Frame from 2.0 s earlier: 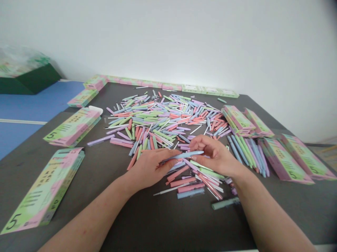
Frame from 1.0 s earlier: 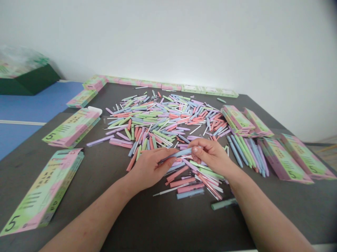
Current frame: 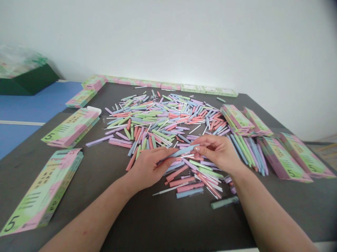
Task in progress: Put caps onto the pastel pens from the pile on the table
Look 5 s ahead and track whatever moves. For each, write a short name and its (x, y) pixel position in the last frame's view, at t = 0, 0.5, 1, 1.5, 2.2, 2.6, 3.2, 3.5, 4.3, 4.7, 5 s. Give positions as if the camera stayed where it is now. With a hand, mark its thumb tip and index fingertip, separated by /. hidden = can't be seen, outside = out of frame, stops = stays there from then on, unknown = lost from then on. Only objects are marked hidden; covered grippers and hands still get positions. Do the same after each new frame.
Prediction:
light blue tapered pen barrel: (185, 150) (190, 150) (188, 149) (186, 151) (188, 149) (185, 151) (187, 150) (185, 151) (197, 142) (210, 135) (210, 135)
right hand: (194, 149)/(192, 147) (184, 158)/(189, 169) (193, 152)/(191, 146) (191, 149)/(190, 150) (195, 153)/(193, 145) (193, 146)/(196, 157) (193, 149)/(192, 150) (192, 146)/(195, 157) (205, 140)/(201, 139) (216, 131)/(213, 131) (215, 132)/(214, 131)

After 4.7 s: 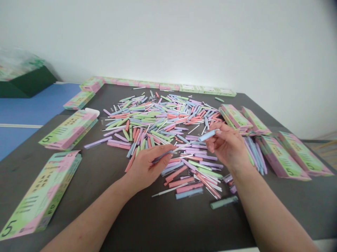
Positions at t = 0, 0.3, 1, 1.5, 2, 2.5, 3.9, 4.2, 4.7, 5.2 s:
light blue pen body with refill: (164, 155) (165, 155) (164, 156) (166, 157) (166, 158) (170, 157) (169, 157) (171, 157) stops
light blue tapered pen barrel: (209, 135) (208, 135) (206, 136) (192, 146) (187, 148) (186, 149) (185, 150) (186, 152) (187, 151) (183, 154)
left hand: (169, 156)/(175, 148) (169, 156)/(175, 149) (169, 157)/(175, 149) (171, 160)/(176, 152) (173, 161)/(176, 153) stops
right hand: (214, 131)/(211, 132) (213, 132)/(212, 131) (213, 133)/(211, 132) (198, 145)/(195, 142) (193, 148)/(190, 145) (191, 148)/(189, 147) (187, 155)/(187, 148) (186, 153)/(186, 152) (189, 156)/(186, 149) (188, 149)/(192, 160)

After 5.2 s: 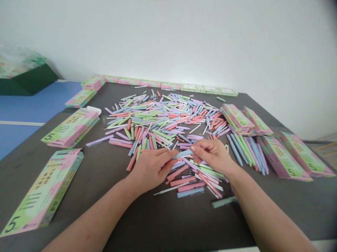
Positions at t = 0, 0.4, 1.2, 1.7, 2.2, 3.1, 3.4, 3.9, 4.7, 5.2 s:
light blue pen body with refill: (174, 157) (171, 155) (171, 156) (172, 155) (170, 155) (165, 152) (164, 153) (165, 153) (168, 157) (167, 157)
light blue tapered pen barrel: (185, 153) (187, 150) (187, 151) (184, 152) (194, 145) (213, 134) (214, 146) (193, 166) (219, 138) (217, 142)
left hand: (176, 160)/(179, 153) (175, 160)/(179, 153) (174, 159)/(179, 152) (175, 159)/(178, 152) (173, 157)/(177, 150) (170, 153)/(173, 147) (170, 153)/(173, 147) (170, 154)/(173, 147) (173, 157)/(178, 150) (173, 158)/(178, 151)
right hand: (190, 148)/(194, 159) (191, 155)/(189, 146) (190, 154)/(189, 148) (190, 146)/(195, 161) (193, 148)/(192, 144) (215, 127)/(215, 131) (204, 140)/(204, 141) (191, 171)/(185, 172) (204, 141)/(202, 139) (200, 145)/(198, 143)

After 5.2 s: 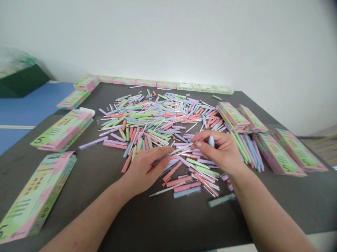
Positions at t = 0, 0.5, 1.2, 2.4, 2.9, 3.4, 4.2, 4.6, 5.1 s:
light blue pen body with refill: (162, 157) (162, 158) (162, 158) (170, 157) (168, 156) (160, 148) (161, 145) (161, 144) (160, 153)
light blue tapered pen barrel: (212, 141) (212, 141) (212, 141) (198, 148) (200, 146) (196, 143) (186, 134) (186, 133) (201, 138)
left hand: (168, 158)/(173, 151) (168, 159)/(173, 152) (168, 159)/(174, 151) (170, 160)/(175, 156) (170, 158)/(175, 154) (164, 151)/(167, 144) (163, 149)/(165, 141) (163, 149)/(165, 141) (166, 155)/(171, 147)
right hand: (194, 144)/(192, 142) (196, 143)/(194, 142) (197, 144)/(193, 142) (183, 152)/(183, 151) (185, 148)/(184, 148) (194, 141)/(186, 138) (184, 136)/(183, 136) (182, 135)/(182, 136) (203, 140)/(199, 136)

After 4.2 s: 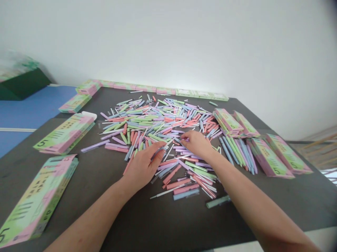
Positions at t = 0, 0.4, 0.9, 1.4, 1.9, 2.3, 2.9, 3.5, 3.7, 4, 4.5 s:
light blue pen body with refill: (162, 148) (162, 148) (162, 157) (165, 162) (173, 163) stops
light blue tapered pen barrel: (185, 138) (185, 137) (200, 142) (202, 146) (192, 156) (189, 158) (190, 158) (188, 159) (188, 159) (186, 158) (185, 158)
left hand: (164, 153)/(165, 145) (164, 152)/(165, 144) (167, 158)/(171, 151) (170, 163)/(176, 156) (172, 167)/(178, 160) (175, 168)/(178, 162) (175, 169)/(179, 161) (175, 169)/(179, 160) (174, 167)/(178, 160) stops
right hand: (183, 140)/(182, 140) (182, 140)/(181, 140) (201, 144)/(198, 140) (202, 149)/(199, 144) (192, 159)/(188, 156) (189, 161)/(186, 158) (189, 162)/(185, 158) (184, 161)/(183, 164) (185, 166)/(182, 160) (189, 161)/(187, 157) (188, 162)/(185, 155)

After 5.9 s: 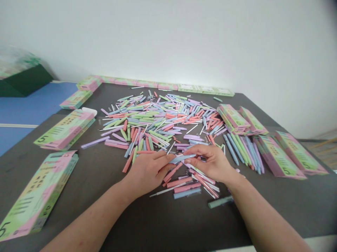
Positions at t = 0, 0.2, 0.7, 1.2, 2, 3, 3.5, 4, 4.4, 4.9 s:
light blue pen body with refill: (173, 160) (173, 159) (171, 140) (169, 142) (170, 144) (231, 140) hidden hidden hidden hidden
light blue tapered pen barrel: (186, 157) (185, 157) (195, 141) (191, 144) (191, 144) (234, 150) hidden hidden hidden hidden
left hand: (172, 164)/(175, 158) (172, 163)/(175, 157) (164, 148)/(160, 139) (160, 143)/(162, 150) (160, 147)/(162, 143) (158, 148)/(157, 137) (158, 148)/(160, 145) (157, 147)/(161, 147) stops
right hand: (186, 160)/(184, 157) (184, 160)/(183, 157) (195, 146)/(197, 142) (191, 149)/(193, 145) (192, 147)/(193, 145) (232, 134)/(230, 138) (243, 146)/(245, 147) (238, 139)/(235, 139) (206, 142)/(202, 142) (204, 143)/(202, 144)

